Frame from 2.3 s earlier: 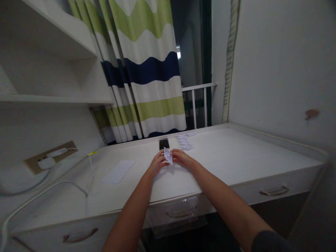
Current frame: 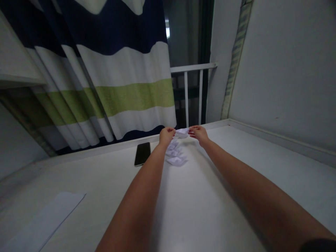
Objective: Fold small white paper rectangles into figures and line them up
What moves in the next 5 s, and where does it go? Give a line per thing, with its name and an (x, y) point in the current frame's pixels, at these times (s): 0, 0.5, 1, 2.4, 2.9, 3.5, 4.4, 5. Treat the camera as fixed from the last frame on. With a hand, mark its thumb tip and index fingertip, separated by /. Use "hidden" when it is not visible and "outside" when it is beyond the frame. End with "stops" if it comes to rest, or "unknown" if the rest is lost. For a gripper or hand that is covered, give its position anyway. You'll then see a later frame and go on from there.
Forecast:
folded white paper boat: (182, 133) (184, 135) (184, 137) hidden (184, 144) stops
white paper rectangle: (46, 223) (46, 223) (46, 223) (46, 223) (46, 223) (46, 223) (63, 211) (61, 208)
left hand: (175, 131)/(176, 132) (176, 135)/(179, 134) (176, 135)/(179, 135) (149, 145)/(153, 144) (108, 193)/(115, 193) (103, 197)/(107, 190) (30, 229)/(41, 225) (17, 231)/(29, 226)
right hand: (190, 128)/(190, 129) (191, 133)/(192, 134) (191, 135)/(192, 136) (177, 139)/(175, 137) (152, 174)/(149, 174) (153, 184)/(148, 183) stops

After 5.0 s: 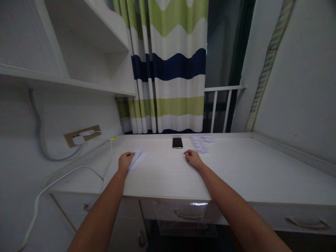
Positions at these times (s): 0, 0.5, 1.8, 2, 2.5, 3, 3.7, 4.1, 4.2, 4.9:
white paper rectangle: (135, 157) (136, 159) (135, 145) (145, 157) (161, 151) (179, 153) (179, 156) (178, 157) (178, 157) (180, 151)
left hand: (134, 153)/(134, 155) (136, 153)/(136, 156) (132, 149)/(132, 148) (140, 154)/(139, 153) (160, 148)/(157, 149) (178, 151)/(177, 151) (174, 151)/(175, 149) (176, 152)/(176, 149) (178, 154)/(177, 147) (181, 153)/(180, 152)

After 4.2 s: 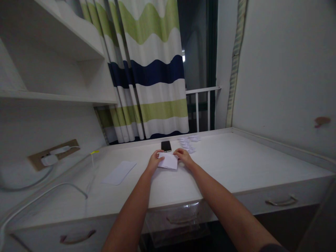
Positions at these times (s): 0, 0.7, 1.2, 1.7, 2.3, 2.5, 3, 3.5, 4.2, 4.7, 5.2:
white paper rectangle: (168, 161) (169, 154) (168, 155) (168, 155) (167, 154) (167, 154) (165, 152) (165, 152) (168, 154) (169, 155) (170, 157)
left hand: (165, 158)/(164, 151) (168, 157)/(167, 156) (168, 157)/(167, 156) (167, 157)/(167, 156) (166, 156)/(166, 156) (166, 156)/(165, 156) (164, 154)/(163, 155) (165, 154)/(163, 156) (166, 156)/(166, 156) (167, 157)/(167, 156) (168, 158)/(167, 158)

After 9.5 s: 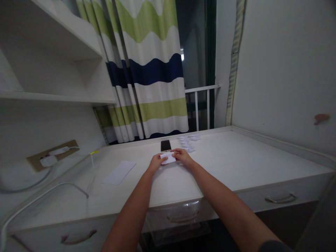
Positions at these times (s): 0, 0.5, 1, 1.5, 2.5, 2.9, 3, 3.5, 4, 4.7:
white paper rectangle: (168, 158) (168, 159) (169, 159) (169, 159) (170, 160) (171, 162) (171, 162) (172, 164) (168, 157) (169, 156)
left hand: (169, 158)/(167, 156) (169, 158)/(167, 158) (169, 159)/(167, 159) (169, 159)/(167, 159) (168, 154)/(169, 159) (170, 157)/(169, 161) (170, 158)/(169, 161) (171, 159)/(170, 163) (166, 155)/(166, 155) (172, 160)/(168, 157)
right hand: (172, 156)/(170, 152) (171, 155)/(173, 156) (171, 154)/(174, 156) (172, 152)/(173, 155) (171, 155)/(172, 157) (171, 156)/(171, 157) (171, 157)/(171, 158) (171, 158)/(171, 159) (172, 152)/(173, 154) (171, 154)/(171, 155)

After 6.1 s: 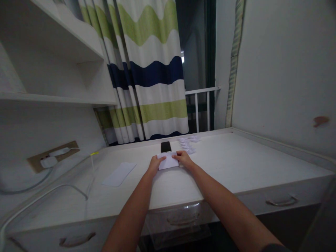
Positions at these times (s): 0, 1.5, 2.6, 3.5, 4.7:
right hand: (172, 157)/(173, 158) (171, 160)/(172, 161) (170, 160)/(164, 158) (168, 163)/(163, 160) (170, 158)/(170, 155)

